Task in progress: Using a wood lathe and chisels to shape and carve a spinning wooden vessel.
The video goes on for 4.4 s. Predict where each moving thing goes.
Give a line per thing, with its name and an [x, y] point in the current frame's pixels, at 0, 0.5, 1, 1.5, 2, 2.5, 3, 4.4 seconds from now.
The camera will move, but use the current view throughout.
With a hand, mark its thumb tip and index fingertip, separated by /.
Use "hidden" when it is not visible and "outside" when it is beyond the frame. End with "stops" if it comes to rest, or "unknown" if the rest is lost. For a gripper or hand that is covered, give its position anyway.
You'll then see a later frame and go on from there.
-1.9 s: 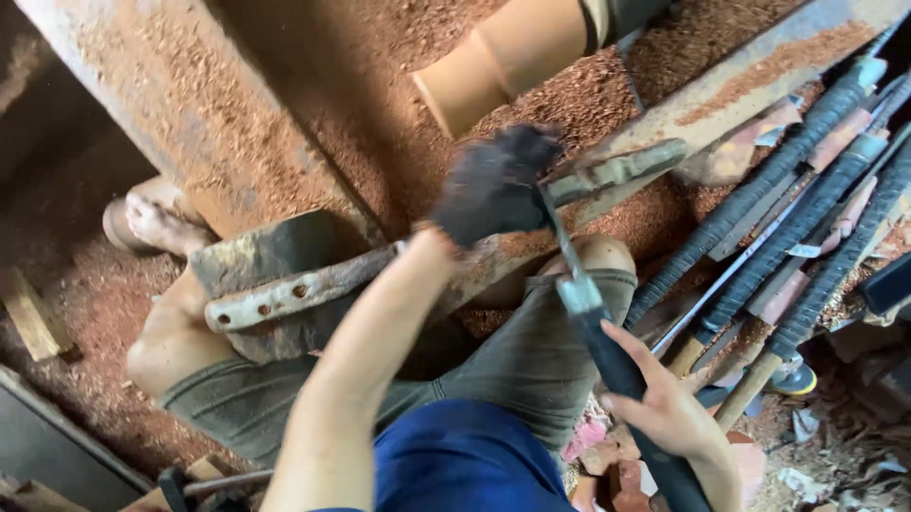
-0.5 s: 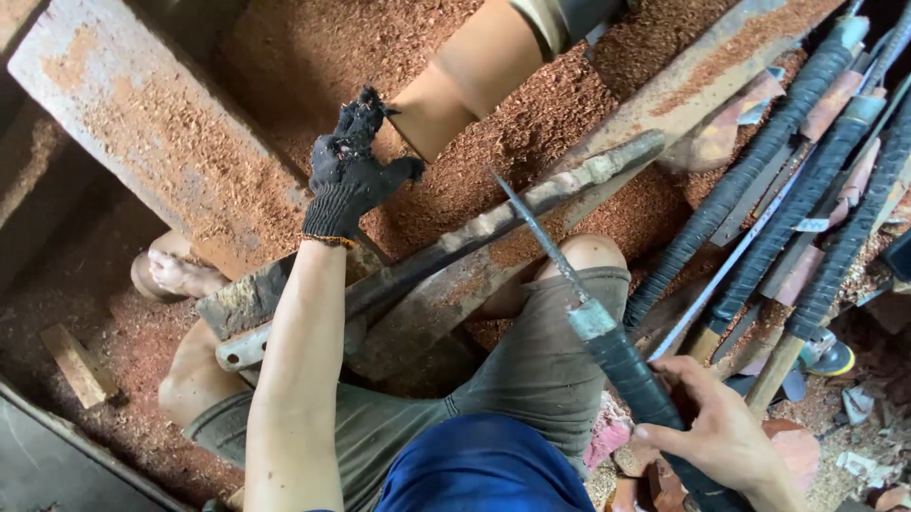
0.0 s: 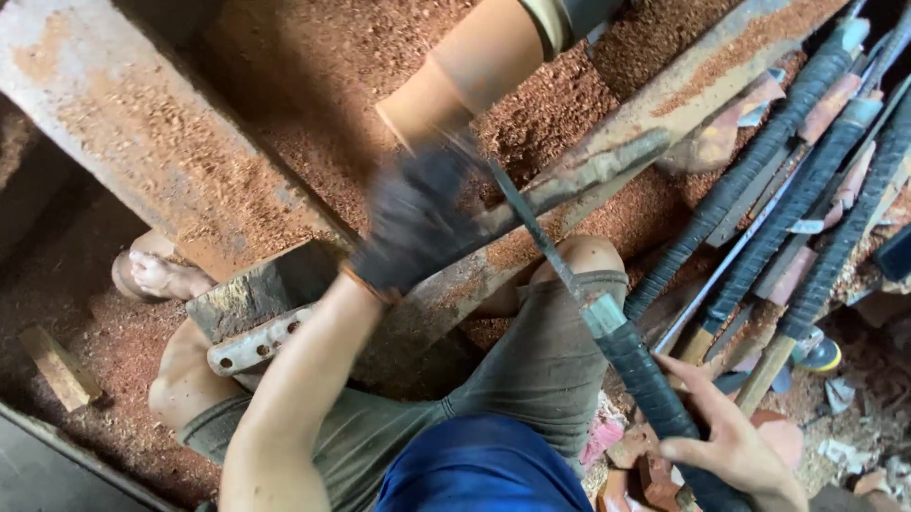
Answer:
long turning chisel with black wrapped handle: [621, 348] [602, 333] [591, 318] [599, 300] [596, 307] [576, 318] [585, 306] [587, 312]
left hand: [492, 204]/[474, 152] [524, 218]/[545, 179] [514, 207]/[525, 190] [507, 212]/[515, 194] [510, 216]/[526, 188] [513, 212]/[521, 189] [496, 215]/[509, 194] [506, 212]/[510, 195]
right hand: [671, 436]/[661, 354] [634, 395]/[616, 334] [601, 392]/[609, 305] [623, 375]/[616, 287] [614, 381]/[614, 293] [579, 388]/[595, 310] [604, 382]/[601, 293] [597, 383]/[604, 298]

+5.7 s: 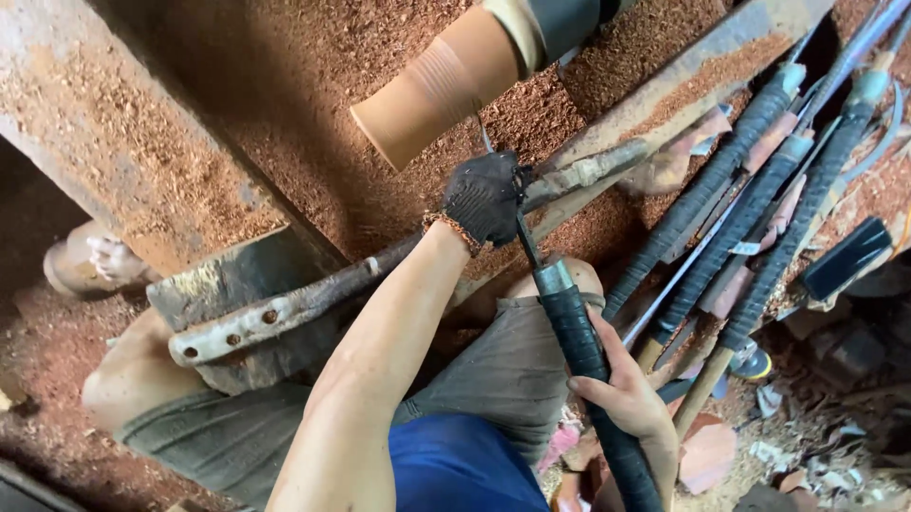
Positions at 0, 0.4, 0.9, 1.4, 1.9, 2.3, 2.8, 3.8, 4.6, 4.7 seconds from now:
long turning chisel with black wrapped handle: [568, 316] [566, 315] [594, 298] [623, 276] [603, 299] [575, 314] [573, 314] [632, 276] [666, 335] [666, 343]
left hand: [494, 231]/[505, 198] [493, 228]/[500, 198] [504, 211]/[505, 195] [514, 206]/[513, 196] [509, 212]/[512, 201] [508, 228]/[515, 203] [503, 229]/[509, 202] [526, 204]/[525, 196] [460, 112]/[415, 17] [473, 109]/[426, 18]
right hand: [572, 386]/[586, 313] [572, 387]/[586, 314] [614, 370]/[611, 289] [656, 343]/[636, 265] [623, 372]/[619, 292] [579, 389]/[591, 313] [576, 386]/[590, 311] [666, 343]/[647, 266] [743, 399]/[714, 347] [736, 419]/[709, 361]

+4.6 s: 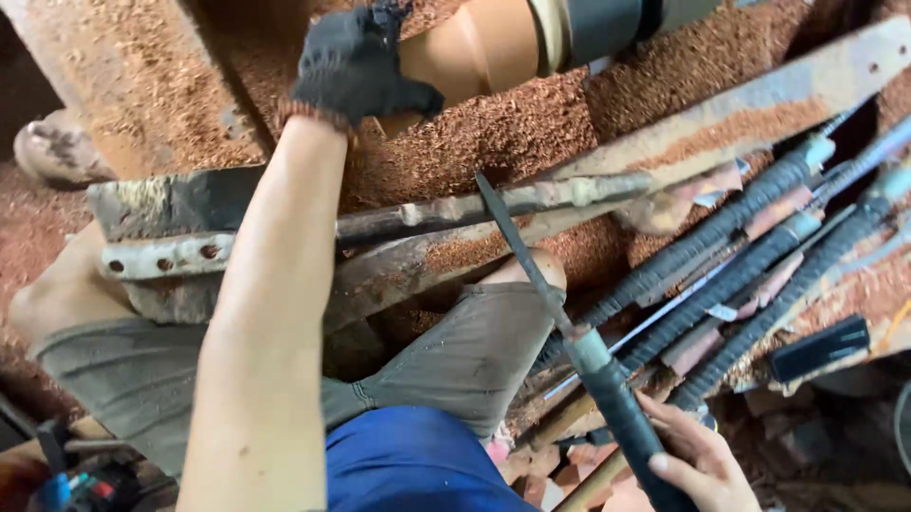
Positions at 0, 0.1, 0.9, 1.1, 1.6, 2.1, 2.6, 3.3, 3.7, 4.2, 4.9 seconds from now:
long turning chisel with black wrapped handle: [601, 377] [598, 385] [558, 344] [564, 339] [571, 321] [558, 328] [537, 340] [509, 344] [538, 337] [554, 331] [522, 340]
left hand: [436, 103]/outside [451, 103]/outside [487, 219]/[516, 168] [509, 203]/[508, 183] [491, 213]/[489, 200] [496, 213]/[493, 201] [496, 204]/[499, 198] [507, 227]/[518, 193] [500, 216]/[510, 196] stops
right hand: [655, 457]/[643, 399] [644, 475]/[635, 412] [582, 433]/[599, 360] [586, 419]/[593, 327] [600, 402]/[587, 303] [580, 408]/[578, 316] [540, 418]/[556, 331] [499, 420]/[534, 342] [538, 419]/[561, 334] [565, 416]/[573, 325] [516, 415]/[544, 336]

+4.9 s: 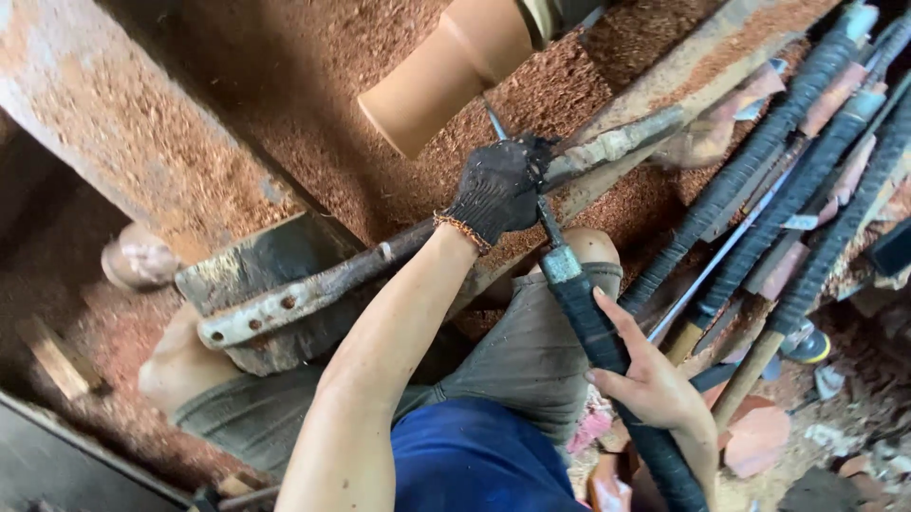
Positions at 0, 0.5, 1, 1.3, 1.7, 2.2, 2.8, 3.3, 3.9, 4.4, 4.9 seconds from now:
long turning chisel with black wrapped handle: [578, 302] [634, 355] [637, 322] [629, 314] [637, 303] [609, 291] [602, 284] [615, 272] [626, 271] [606, 280] [611, 272]
metal tool rest bar with holes: [423, 235] [423, 235] [423, 235] [423, 235] [440, 227] [415, 225] [392, 234] stops
left hand: [524, 188]/[535, 166] [479, 129]/[458, 32] [471, 135]/[435, 40] [470, 126]/[436, 36] [594, 177]/[590, 142] [542, 160]/[556, 123] [531, 173]/[556, 136] [533, 165]/[547, 140] [532, 172]/[540, 154] [537, 166]/[549, 145] [517, 177]/[530, 154]
right hand: [591, 375]/[598, 292] [637, 437]/[660, 351] [645, 400]/[661, 324] [644, 387]/[655, 314] [647, 373]/[659, 292] [639, 359]/[651, 290] [606, 363]/[615, 281] [631, 356]/[629, 270] [649, 354]/[639, 262] [616, 361]/[619, 278] [635, 353]/[628, 267]

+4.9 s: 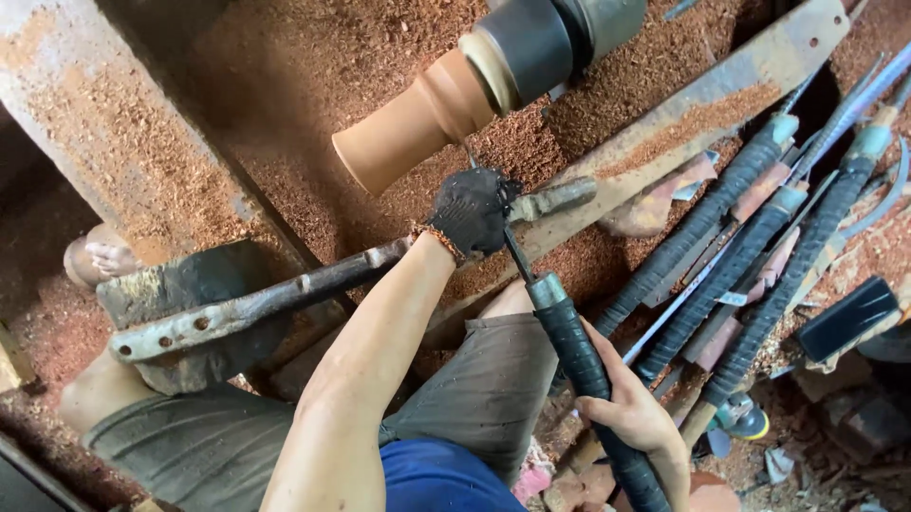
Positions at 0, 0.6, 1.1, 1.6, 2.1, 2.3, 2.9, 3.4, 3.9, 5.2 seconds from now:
long turning chisel with black wrapped handle: [564, 327] [562, 328] [561, 329] [569, 318] [573, 319] [565, 325] [563, 327] [574, 317] [580, 315] [585, 303]
left hand: [485, 226]/[499, 207] [496, 231]/[506, 210] [494, 238]/[500, 214] [487, 238]/[491, 215] [494, 236]/[499, 215] [494, 238]/[498, 215] [494, 234]/[496, 215] [484, 236]/[491, 217] [492, 234]/[493, 214] [477, 235]/[475, 217]
right hand: [579, 410]/[581, 324] [567, 409]/[576, 324] [566, 409]/[576, 325] [588, 400]/[585, 316] [583, 397]/[584, 311] [571, 403]/[577, 322] [569, 408]/[574, 322] [592, 397]/[587, 312] [600, 395]/[593, 310] [621, 377]/[600, 294]

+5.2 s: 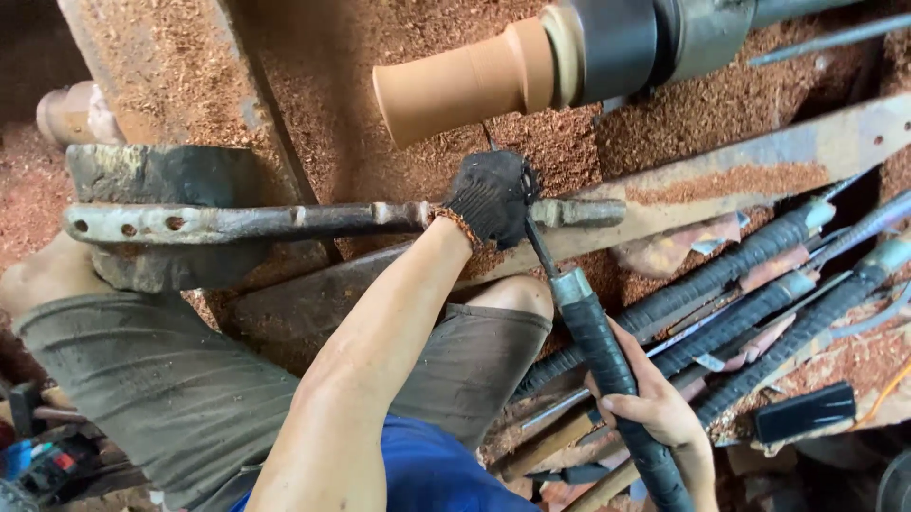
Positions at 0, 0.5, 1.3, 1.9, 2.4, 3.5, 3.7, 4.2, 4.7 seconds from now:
long turning chisel with black wrapped handle: [588, 324] [607, 348] [574, 336] [586, 332] [569, 334] [574, 335] [567, 330] [551, 335] [595, 402]
left hand: [498, 227]/[501, 209] [534, 210]/[550, 181] [555, 200]/[561, 177] [551, 205]/[565, 178] [550, 203]/[573, 183] [537, 204]/[549, 191] [535, 201]/[548, 186] [543, 201]/[569, 184] [489, 81]/outside
right hand: [606, 405]/[603, 319] [632, 439]/[634, 369] [572, 427]/[591, 342] [594, 426]/[602, 339] [563, 427]/[584, 350] [578, 426]/[586, 346] [570, 423]/[582, 346] [537, 422]/[558, 350] [566, 479]/[621, 419]

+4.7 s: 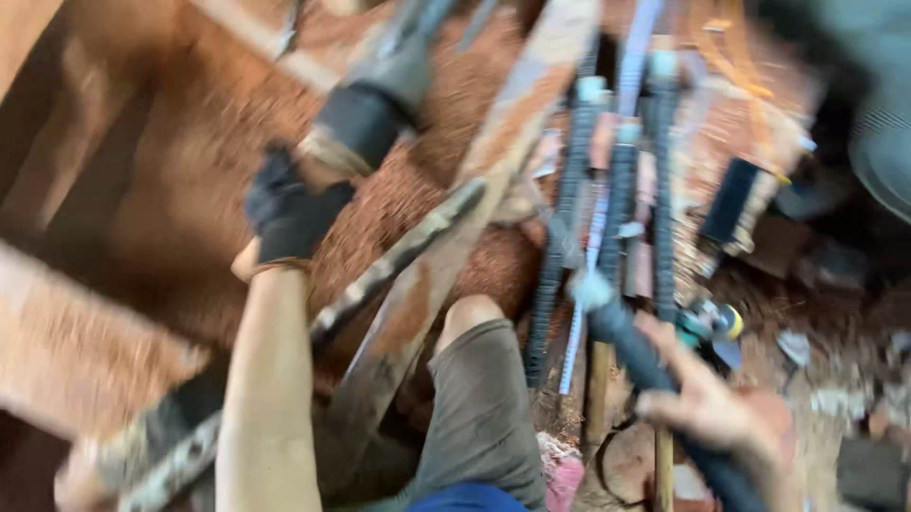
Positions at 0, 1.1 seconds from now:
long turning chisel with black wrapped handle: [615, 324] [596, 187]
left hand: [351, 189]/[292, 152] [332, 257]/[262, 214]
right hand: [645, 397]/[642, 319] [593, 261]/[612, 229]

